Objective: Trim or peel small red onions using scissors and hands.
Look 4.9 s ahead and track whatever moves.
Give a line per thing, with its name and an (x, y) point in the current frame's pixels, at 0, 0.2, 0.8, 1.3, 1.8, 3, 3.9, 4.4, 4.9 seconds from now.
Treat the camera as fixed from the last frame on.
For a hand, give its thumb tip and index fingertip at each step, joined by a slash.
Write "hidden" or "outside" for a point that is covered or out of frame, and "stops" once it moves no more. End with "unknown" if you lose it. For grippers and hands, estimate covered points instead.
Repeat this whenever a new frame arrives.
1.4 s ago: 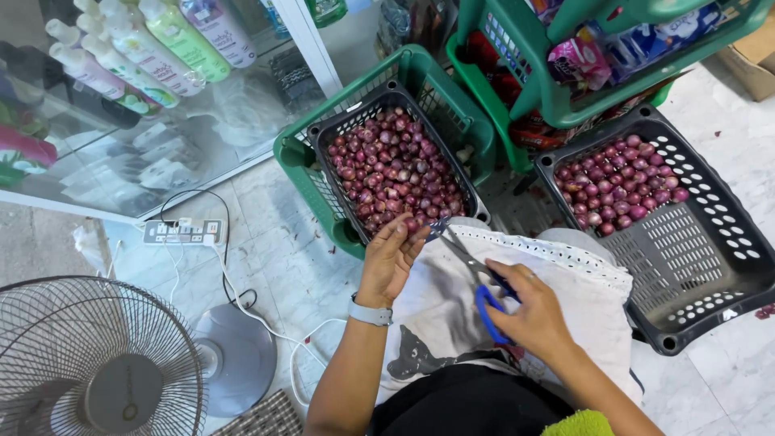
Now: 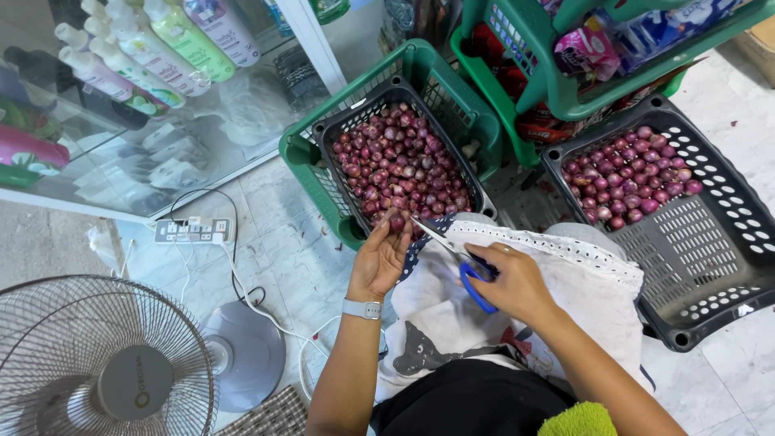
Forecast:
blue-handled scissors: (464, 263) (507, 277) (528, 292) stops
small red onion: (397, 222) (406, 221) (592, 222) (658, 204) (617, 217) hidden hidden hidden hidden
left hand: (382, 222)/(395, 211) (395, 223)/(404, 205) (597, 224)/(610, 201) (659, 216)/(668, 199) (617, 219)/(629, 210) (481, 171)/(488, 166) (383, 194)/(386, 183) (405, 201)/(399, 185) (399, 204)/(409, 204)
right hand: (466, 280)/(466, 246) (516, 297)/(516, 260) (594, 241)/(591, 217) (672, 211)/(665, 208) (615, 229)/(609, 222) (563, 220)/(555, 214) (444, 233)/(441, 227) stops

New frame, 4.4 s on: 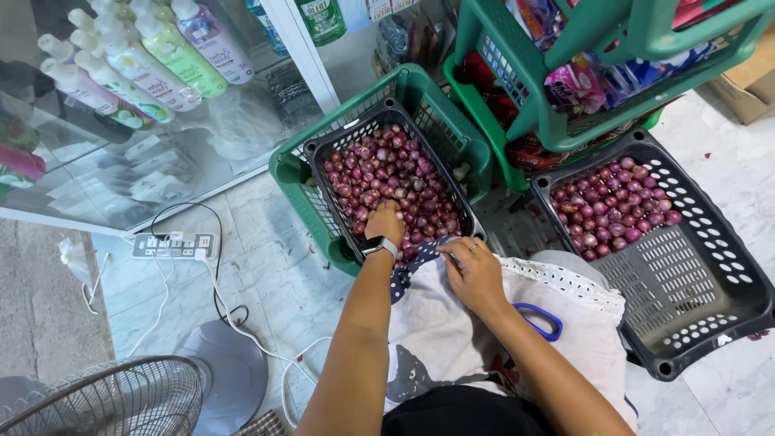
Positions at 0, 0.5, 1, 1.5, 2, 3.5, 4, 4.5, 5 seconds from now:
small red onion: hidden (398, 225) (417, 236) (419, 245) (428, 238) (420, 245) (414, 242) (414, 242) (405, 242)
left hand: (402, 221)/(397, 205) (398, 224)/(407, 225) (415, 239)/(423, 221) (413, 241)/(421, 239) (424, 243)/(425, 232) (423, 258)/(418, 234) (414, 254)/(392, 220) (415, 254)/(392, 226) (406, 253)/(385, 229)
right hand: (445, 255)/(441, 249) (448, 258)/(444, 250) (432, 240)/(422, 234) (426, 243)/(425, 239) (438, 236)/(435, 239) (433, 249)/(429, 238) (442, 230)/(431, 238) (430, 235)/(428, 238) (416, 245)/(415, 235)

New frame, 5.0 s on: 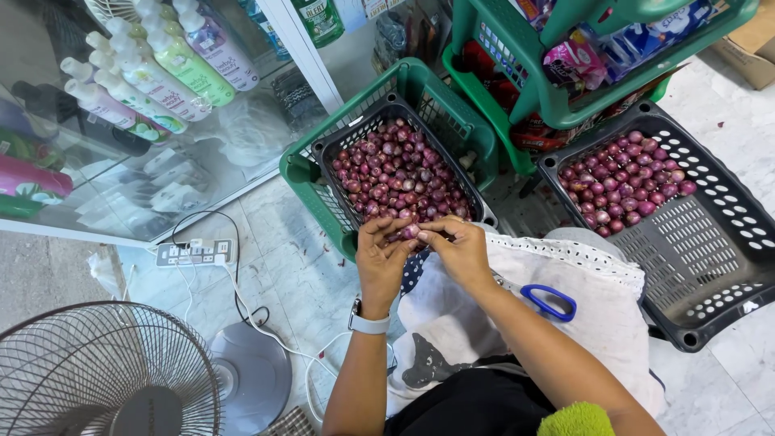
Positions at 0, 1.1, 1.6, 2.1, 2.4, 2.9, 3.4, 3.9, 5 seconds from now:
blue-handled scissors: (526, 298) (526, 298) (507, 293) (486, 278) (490, 273) (453, 256) (452, 257) (453, 257) (511, 291)
small red onion: (411, 231) (410, 232) (406, 224) (416, 225) (422, 226) (409, 225) (407, 226) (408, 225) (592, 218)
left hand: (412, 242)/(390, 219) (412, 241)/(375, 202) (399, 225)/(386, 200) (405, 225)/(405, 209) (410, 227)/(409, 210) (404, 230)/(404, 214) (401, 232)/(400, 219) (399, 231)/(400, 220) (580, 227)/(578, 195)
right hand: (422, 234)/(420, 224) (435, 233)/(432, 234) (518, 316)/(519, 276) (503, 305)/(502, 270) (496, 293)/(498, 260) (454, 280)/(457, 242) (455, 277)/(455, 245) (455, 275)/(455, 243) (599, 248)/(609, 217)

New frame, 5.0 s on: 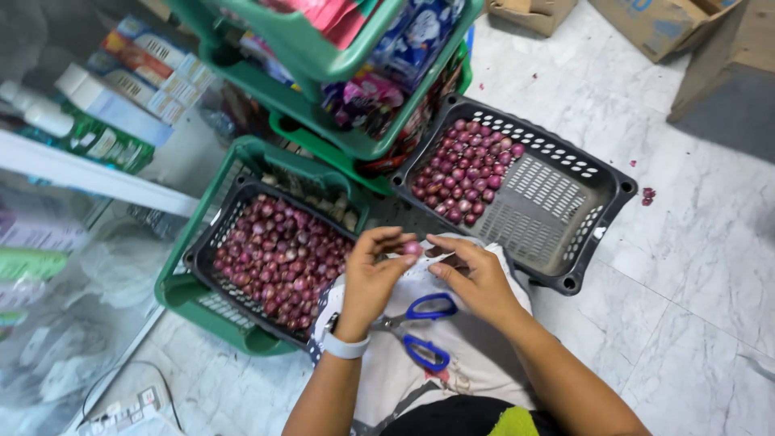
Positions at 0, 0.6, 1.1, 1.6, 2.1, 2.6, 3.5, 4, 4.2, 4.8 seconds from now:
small red onion: (412, 249) (484, 216) (464, 227) (459, 224) hidden hidden hidden hidden hidden hidden
small red onion: hidden hidden hidden hidden hidden hidden hidden (274, 286) (287, 315) (283, 320)
left hand: (411, 258)/(398, 230) (473, 215)/(477, 209) (455, 215)/(456, 214) (451, 214)/(452, 212) (443, 200)/(445, 195) (256, 272)/(256, 267) (284, 291)/(276, 280) (283, 286)/(275, 270) (289, 327)/(281, 303) (293, 330)/(280, 312)
right hand: (433, 270)/(429, 238) (486, 218)/(485, 215) (465, 235)/(470, 231) (468, 229)/(477, 225) (487, 220)/(489, 214) (408, 281)/(407, 265) (317, 373)/(320, 367) (325, 342)/(322, 338) (307, 316)/(299, 304) (297, 309)/(297, 311)

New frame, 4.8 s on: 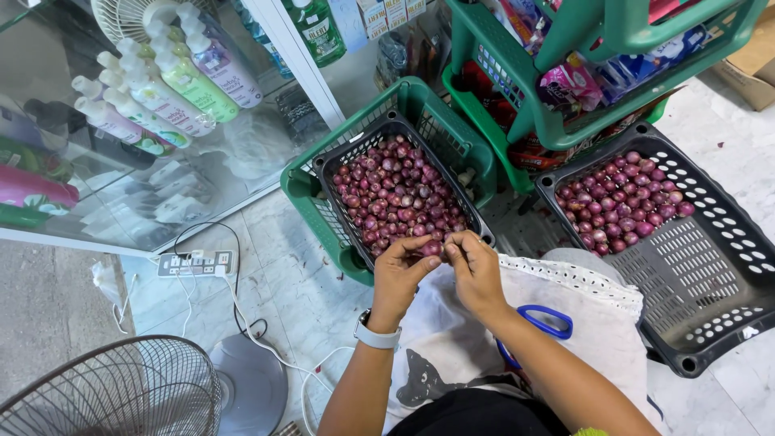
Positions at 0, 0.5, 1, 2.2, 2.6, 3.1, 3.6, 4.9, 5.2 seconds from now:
blue-handled scissors: (521, 329) (521, 329) (506, 315) (462, 292) (458, 290) (455, 287) (456, 288) (507, 301) (507, 298)
small red onion: (431, 248) (418, 250) (429, 253) (415, 255) (407, 256) (406, 257) (406, 257) (426, 258) (424, 256)
left hand: (437, 262)/(430, 240) (422, 263)/(413, 243) (426, 262)/(429, 240) (404, 252)/(419, 249) (396, 253)/(411, 247) (395, 253)/(411, 248) (394, 253)/(410, 249) (434, 268)/(427, 248) (430, 266)/(421, 246)
right hand: (450, 245)/(448, 247) (430, 248)/(428, 247) (503, 329)/(515, 312) (454, 312)/(463, 270) (453, 310)/(456, 270) (446, 308)/(452, 266) (453, 306)/(454, 267) (528, 326)/(522, 287) (503, 329)/(516, 279)

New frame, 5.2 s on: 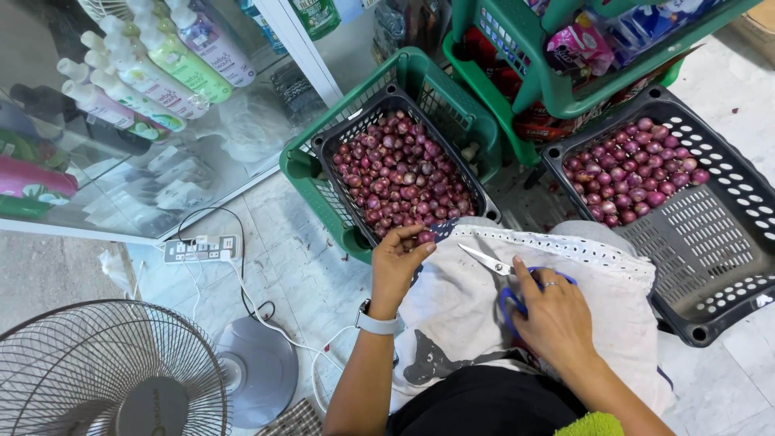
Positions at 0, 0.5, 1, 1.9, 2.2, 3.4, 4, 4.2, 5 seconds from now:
blue-handled scissors: (511, 277) (459, 280) (449, 278) (442, 276) (442, 275) (528, 289) stops
small red onion: (425, 237) (415, 235) (407, 235) (399, 242) (400, 241) (618, 235) (642, 219) (629, 224) (612, 223)
left hand: (431, 247)/(422, 227) (408, 234)/(415, 226) (398, 235)/(408, 228) (387, 238)/(400, 235) (388, 238)/(399, 236) (597, 230)/(584, 222) (636, 221)/(636, 214) (614, 223)/(616, 219) (615, 202)/(621, 200)
right hand: (506, 309)/(520, 259) (452, 300)/(461, 260) (442, 299)/(450, 259) (438, 297)/(443, 260) (437, 296)/(443, 261) (606, 248)/(613, 219) (628, 230)/(630, 221) (614, 233)/(619, 225) (650, 234)/(660, 225)

